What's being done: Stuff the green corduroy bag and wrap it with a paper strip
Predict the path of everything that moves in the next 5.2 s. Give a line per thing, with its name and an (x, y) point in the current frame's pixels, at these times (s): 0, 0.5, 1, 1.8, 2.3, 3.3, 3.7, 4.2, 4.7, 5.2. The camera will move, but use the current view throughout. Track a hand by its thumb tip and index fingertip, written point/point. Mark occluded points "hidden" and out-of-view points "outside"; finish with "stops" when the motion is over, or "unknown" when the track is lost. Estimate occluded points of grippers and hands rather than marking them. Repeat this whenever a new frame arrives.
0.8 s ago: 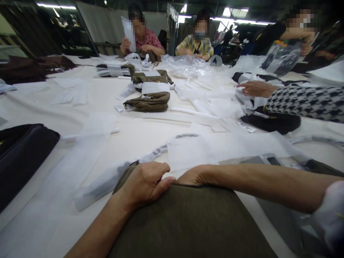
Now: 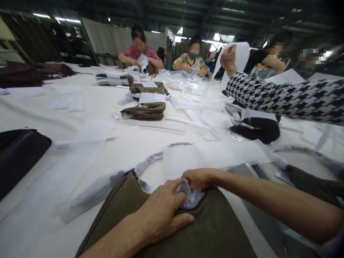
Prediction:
green corduroy bag: (172, 229) (175, 229) (173, 217) (175, 222) (168, 226) (163, 221) (168, 223) (170, 219) (174, 216) (175, 220)
clear plastic stuffing: (190, 195) (187, 191) (188, 183) hidden hidden hidden hidden hidden hidden hidden
left hand: (193, 223)/(188, 208) (188, 206)/(187, 193) (186, 203)/(186, 200) (179, 190)/(178, 192) (158, 181)/(159, 177) (122, 170)/(127, 174) (115, 176)/(116, 169) (117, 175)/(114, 180) (181, 191)/(175, 191) (184, 197)/(178, 197)
right hand: (192, 195)/(189, 197) (178, 179)/(177, 178) (201, 147)/(196, 140) (182, 183)/(191, 183) (170, 189)/(177, 190) (129, 175)/(124, 175) (153, 185)/(156, 185) (183, 178)/(184, 179) (188, 172)/(186, 176) (191, 179)/(195, 179)

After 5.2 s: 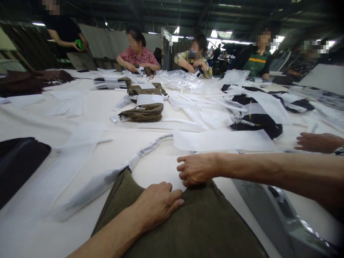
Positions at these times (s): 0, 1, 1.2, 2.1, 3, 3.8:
green corduroy bag: (175, 226) (163, 228) (163, 213) outside outside outside
white paper strip: hidden (189, 169) (172, 161) outside hidden outside
left hand: (183, 201)/(177, 201) (191, 211)/(182, 200) (177, 192)/(170, 187) outside outside/(170, 247) outside/(155, 254)
right hand: (191, 181)/(195, 181) (162, 170)/(167, 152) (154, 163)/(155, 147) outside unknown

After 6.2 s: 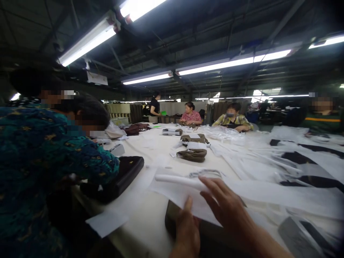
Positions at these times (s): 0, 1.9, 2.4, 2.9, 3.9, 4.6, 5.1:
green corduroy bag: (199, 226) (199, 226) (199, 226) (199, 226) (223, 202) (219, 210) (219, 209)
folded white paper sheet: (185, 192) hidden hidden outside (214, 248) (219, 248) (220, 251)

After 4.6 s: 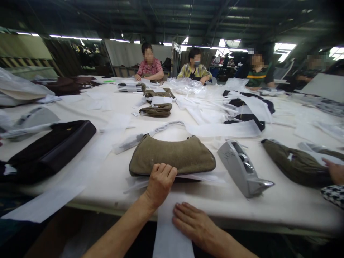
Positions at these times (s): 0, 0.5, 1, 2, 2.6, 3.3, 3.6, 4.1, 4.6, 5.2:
green corduroy bag: (172, 157) (172, 157) (171, 158) (169, 154) (169, 154) (167, 154) (166, 153) (167, 151) (166, 150) (164, 154)
white paper strip: (172, 229) (177, 222) (178, 218) (180, 211) stops
folded white paper sheet: (177, 180) (178, 182) (178, 183) (171, 183) (171, 178) (171, 176) (172, 174) (176, 170) (175, 166) (178, 166)
left hand: (174, 173)/(175, 174) (174, 177)/(175, 178) (172, 177)/(174, 178) (154, 179)/(164, 179) (155, 177)/(167, 175) (155, 177)/(168, 175) (155, 176)/(168, 173) (154, 171)/(164, 167) (153, 166)/(162, 159) (162, 169)/(168, 164)
right hand: (185, 230)/(174, 223) (189, 248)/(181, 238) unknown

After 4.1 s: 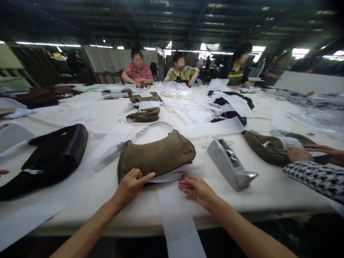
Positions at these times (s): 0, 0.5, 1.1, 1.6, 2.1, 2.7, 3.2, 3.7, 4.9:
folded white paper sheet: (167, 176) (166, 171) (168, 172) (164, 181) (162, 192) (160, 183) (190, 167) (162, 175) hidden
left hand: (144, 180)/(154, 174) (142, 175)/(151, 167) (152, 177)/(158, 170) (154, 187)/(157, 180) (154, 196)/(157, 189) (156, 179)/(158, 176) unknown
right hand: (184, 181)/(183, 179) (169, 172)/(171, 169) (165, 172)/(168, 168) (167, 197)/(166, 193) (171, 199)/(170, 188) (168, 176)/(168, 177) (166, 175)/(169, 176) (169, 178)/(169, 180) unknown

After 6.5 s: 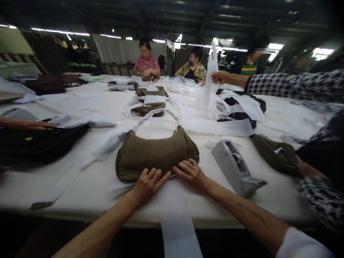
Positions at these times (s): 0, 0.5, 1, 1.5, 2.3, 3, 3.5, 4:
green corduroy bag: (157, 155) (159, 156) (156, 156) (157, 153) (157, 166) (157, 166) (157, 166) (159, 165)
white paper strip: (176, 219) (174, 218) (160, 153) (164, 157) (166, 168) (165, 169) (165, 172) (167, 174)
folded white paper sheet: (164, 179) (163, 179) (140, 181) (138, 170) (135, 193) (132, 192) (125, 192) (142, 185)
left hand: (160, 179)/(171, 175) (159, 178)/(170, 174) (156, 178)/(160, 176) (151, 169)/(157, 164) (153, 187)/(161, 180) (152, 187)/(161, 180) (152, 190)/(154, 174) (165, 156)/(168, 150)
right hand: (183, 173)/(175, 170) (187, 231)/(178, 229) (165, 147)/(161, 144) (159, 138)/(163, 139) (166, 144)/(166, 137) (153, 147)/(161, 153) (156, 147)/(163, 152) (159, 147)/(163, 153)

